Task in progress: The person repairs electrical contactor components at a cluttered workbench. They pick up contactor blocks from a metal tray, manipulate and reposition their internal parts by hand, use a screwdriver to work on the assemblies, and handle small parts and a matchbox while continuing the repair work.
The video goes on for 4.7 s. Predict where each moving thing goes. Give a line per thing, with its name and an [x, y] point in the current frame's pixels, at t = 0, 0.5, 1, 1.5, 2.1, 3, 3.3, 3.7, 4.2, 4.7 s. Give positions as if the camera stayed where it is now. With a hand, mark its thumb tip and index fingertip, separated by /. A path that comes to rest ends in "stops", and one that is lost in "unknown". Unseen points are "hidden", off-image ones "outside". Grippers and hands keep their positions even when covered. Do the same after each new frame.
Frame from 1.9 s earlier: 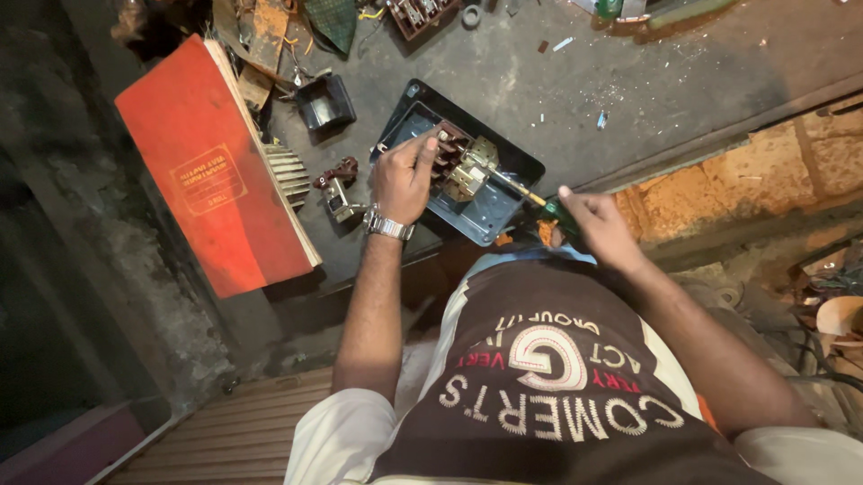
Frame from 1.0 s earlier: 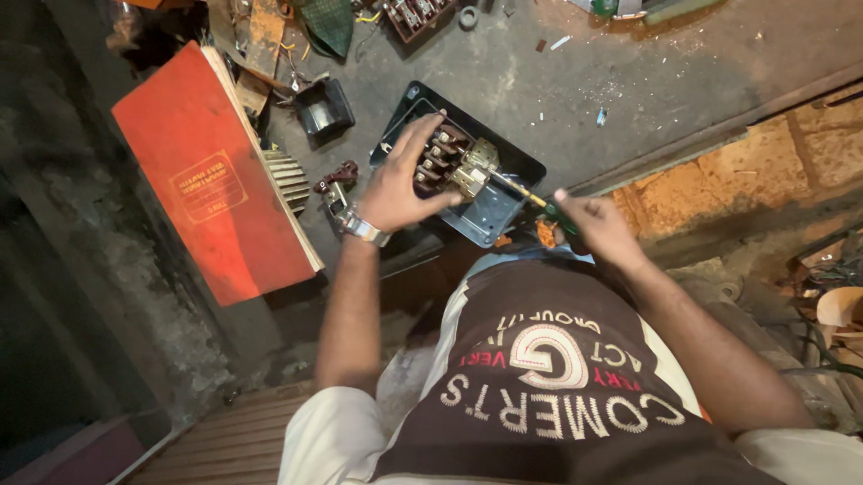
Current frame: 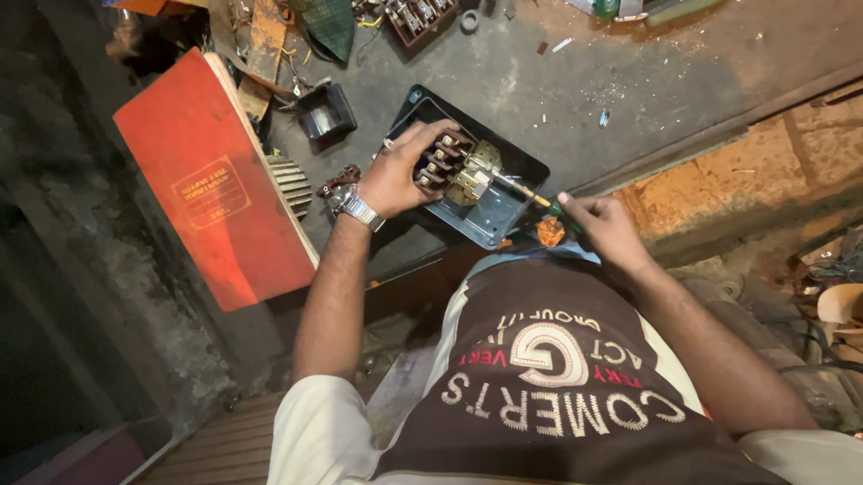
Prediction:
green-handled screwdriver: [543, 203] [544, 203] [547, 196] [566, 185] [570, 175] [560, 191] [557, 195] [559, 188] [590, 228] [544, 208]
brown contactor block with metal terminals: [442, 160] [444, 161] [444, 160] [458, 149] [466, 144] [451, 156] [450, 158] [446, 155] [431, 149] [437, 143]
brass base plate with metal core: [475, 174] [475, 175] [477, 173] [488, 166] [495, 157] [482, 171] [481, 171] [478, 168] [466, 157] [470, 155]
left hand: [442, 190]/[452, 122] [444, 189]/[452, 122] [445, 188]/[454, 119] [464, 184]/[469, 112] [467, 178]/[476, 107] [457, 187]/[463, 118] [451, 192]/[458, 118] [451, 187]/[453, 116] [436, 179]/[433, 106] [447, 182]/[422, 116]
right hand: [563, 198]/[567, 225] [559, 201]/[562, 229] [560, 200]/[565, 220] [576, 187]/[579, 201] [590, 169]/[585, 197] [583, 184]/[579, 210] [571, 199]/[579, 202] [576, 203]/[586, 188] [612, 241]/[614, 226] [560, 219]/[559, 208]

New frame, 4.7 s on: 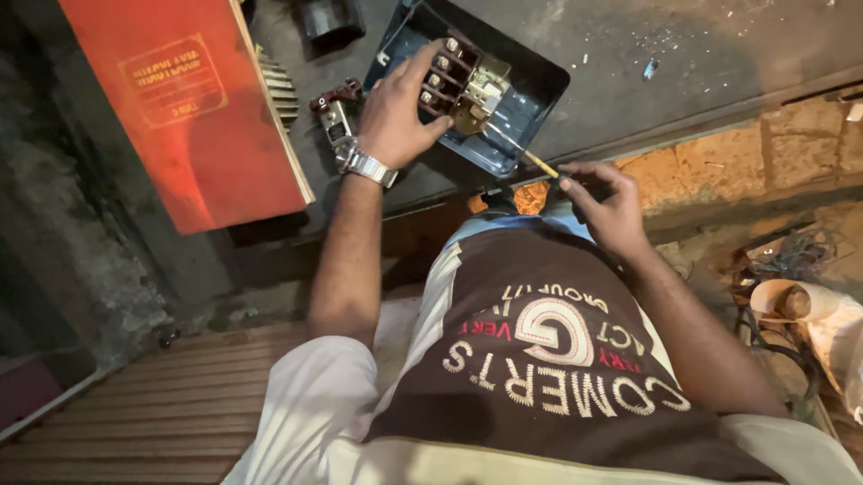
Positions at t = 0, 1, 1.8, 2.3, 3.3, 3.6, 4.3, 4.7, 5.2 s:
green-handled screwdriver: [545, 168] [533, 162] [513, 162] [507, 156] [504, 153] [504, 150] [510, 148] [514, 148] [519, 148]
brown contactor block with metal terminals: [446, 75] [447, 78] [441, 74] [441, 69] [429, 72] [435, 67] [443, 63] stops
brass base plate with metal core: [481, 96] [483, 93] [470, 96] [469, 88] [461, 90] [464, 84] [472, 83] stops
left hand: [450, 123]/[436, 39] [460, 119]/[436, 42] [441, 115]/[429, 40] [446, 107]/[433, 34] [438, 108]/[427, 41] [440, 101]/[428, 33] [449, 101]/[439, 27] stops
right hand: [561, 182]/[560, 170] [550, 161]/[544, 179] [531, 163]/[530, 182] [524, 158]/[517, 183] [517, 159]/[516, 181] [510, 158]/[515, 166] [518, 153]/[519, 172] [517, 155]/[524, 170] [529, 159]/[532, 171]

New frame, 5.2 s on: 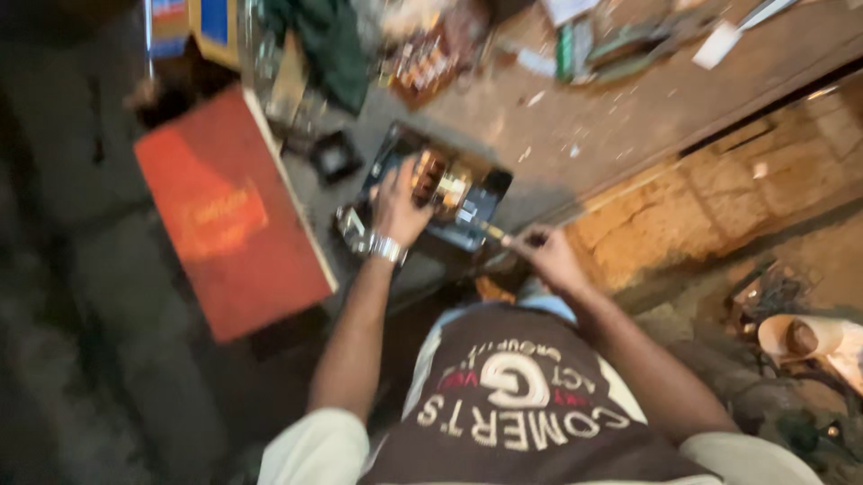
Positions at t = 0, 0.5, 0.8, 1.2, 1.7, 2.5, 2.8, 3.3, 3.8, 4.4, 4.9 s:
brown contactor block with metal terminals: [427, 178] [428, 177] [428, 178] [423, 181] [421, 181] [420, 180] [419, 178] [420, 179] [407, 166] [402, 160] [399, 153]
left hand: [436, 206]/[418, 155] [438, 206]/[421, 161] [436, 207]/[420, 162] [435, 207]/[417, 164] [430, 207]/[412, 163] [427, 207]/[412, 162] [420, 204]/[411, 162] [421, 198]/[410, 164] [415, 189]/[397, 167] [405, 181]/[382, 161] [398, 159]/[389, 156]
right hand: [508, 241]/[514, 252] [513, 237]/[514, 256] [507, 249]/[517, 250] [506, 232]/[512, 255] [503, 233]/[511, 258] [501, 235]/[506, 254] [496, 244]/[506, 252] [502, 236]/[505, 255] [504, 241]/[511, 251] [520, 242]/[527, 256] [528, 244]/[538, 259]

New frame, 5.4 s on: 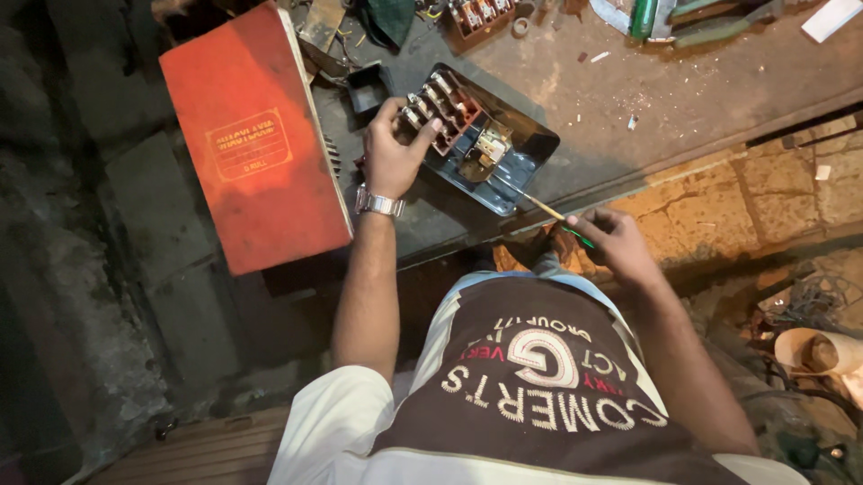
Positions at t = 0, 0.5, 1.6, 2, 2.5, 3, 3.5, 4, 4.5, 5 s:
green-handled screwdriver: [557, 216] [626, 215] [433, 118] [439, 78] [429, 63] [460, 12] [537, 47] [562, 96] [587, 117] [647, 157]
brown contactor block with metal terminals: [442, 110] [446, 121] [438, 155] [438, 156] [449, 143] [467, 139] [495, 185] [492, 210] [540, 206] [596, 205]
dark blue metal tray: [476, 141] [476, 141] [476, 141] [476, 141] [476, 141] [476, 141] [476, 141] [470, 135] [431, 133] [431, 133]
left hand: [436, 123]/[422, 111] [431, 130]/[425, 117] [457, 163]/[442, 131] [459, 165]/[439, 135] [465, 149]/[447, 129] [472, 147]/[453, 118] [488, 214]/[472, 195] [486, 232]/[465, 214] [533, 232]/[516, 211] [582, 217]/[571, 187]
right hand: [572, 221]/[575, 234] [648, 223]/[645, 232] [452, 142]/[454, 108] [451, 122]/[454, 106] [452, 102]/[455, 63] [477, 64]/[480, 19] [528, 78]/[544, 74] [545, 133]/[574, 126] [567, 149]/[573, 150] [643, 204]/[619, 174]

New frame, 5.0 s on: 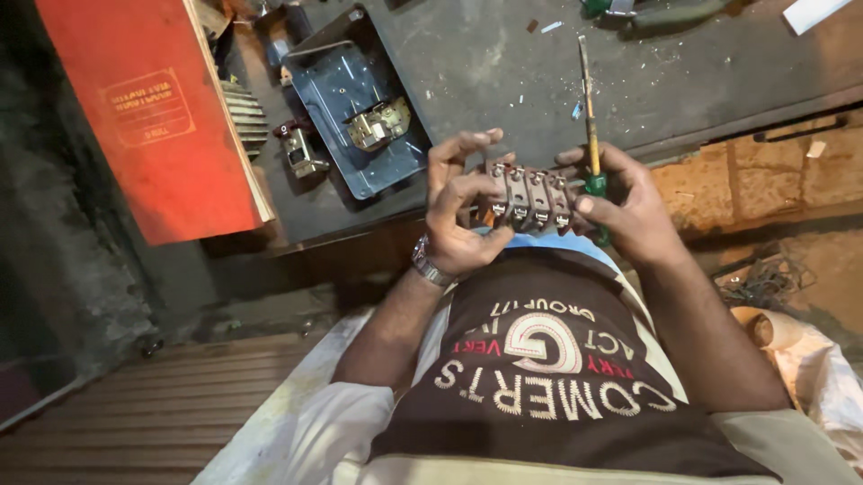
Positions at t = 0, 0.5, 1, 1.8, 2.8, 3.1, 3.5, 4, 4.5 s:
green-handled screwdriver: [593, 148] [580, 125] [520, 113] [634, 68] [513, 72] [504, 79] [502, 84] [498, 83] [499, 72]
brown contactor block with metal terminals: [530, 198] [519, 134] [496, 123] [480, 124] [485, 130] [485, 130] [488, 126] [493, 103] [504, 100]
left hand: [512, 211]/[498, 182] [494, 141]/[499, 95] [488, 153]/[501, 66] [482, 159]/[494, 74] [485, 157]/[506, 76] [485, 156]/[505, 73] [495, 159]/[501, 74] [518, 139]/[505, 64] [517, 117]/[516, 70]
right hand: [580, 201]/[566, 161] [548, 160]/[554, 130] [493, 153]/[503, 122] [632, 79]/[671, 35] [524, 83]/[499, 15] [512, 87]/[483, 35] [494, 103]/[475, 56] [503, 101]/[483, 63] [511, 88]/[500, 48]

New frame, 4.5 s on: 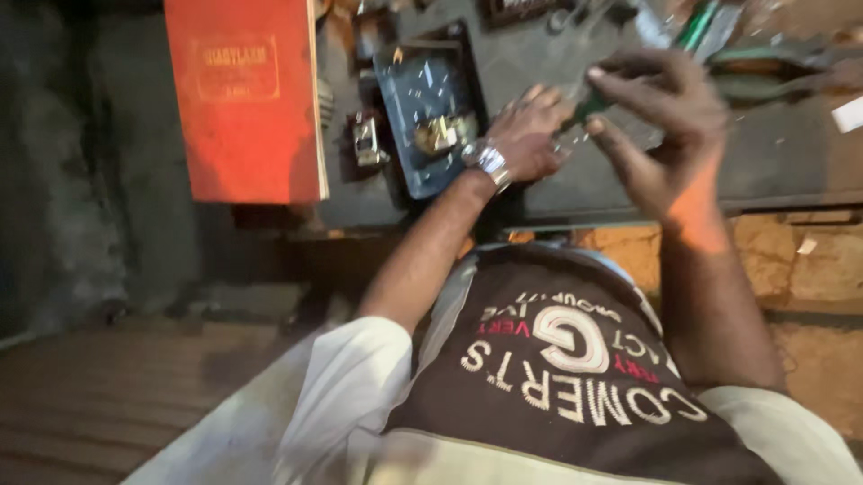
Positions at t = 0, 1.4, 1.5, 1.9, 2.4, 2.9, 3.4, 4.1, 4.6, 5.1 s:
green-handled screwdriver: [588, 105] [569, 89] [566, 80] [570, 88] [569, 95] [571, 86] [596, 90] [575, 102] [568, 105] [579, 107]
brown contactor block with metal terminals: [553, 137] [533, 133] [535, 134] [534, 131] [534, 133] [534, 133] [532, 147] stops
left hand: [562, 156]/[570, 113] [545, 126]/[549, 101] [545, 125]/[550, 104] [545, 125]/[548, 108] [544, 124]/[554, 106] [549, 128]/[551, 110] [530, 192]/[559, 101] [526, 180]/[555, 109] [526, 181]/[546, 126] [533, 182]/[547, 113]
right hand: [593, 122]/[598, 83] [555, 101]/[560, 54] [554, 97]/[559, 49] [567, 93]/[562, 48] [569, 104]/[558, 55] [567, 104]/[573, 46] [594, 105]/[605, 42] [564, 108]/[572, 64] [552, 119]/[562, 70] [563, 117]/[570, 68]

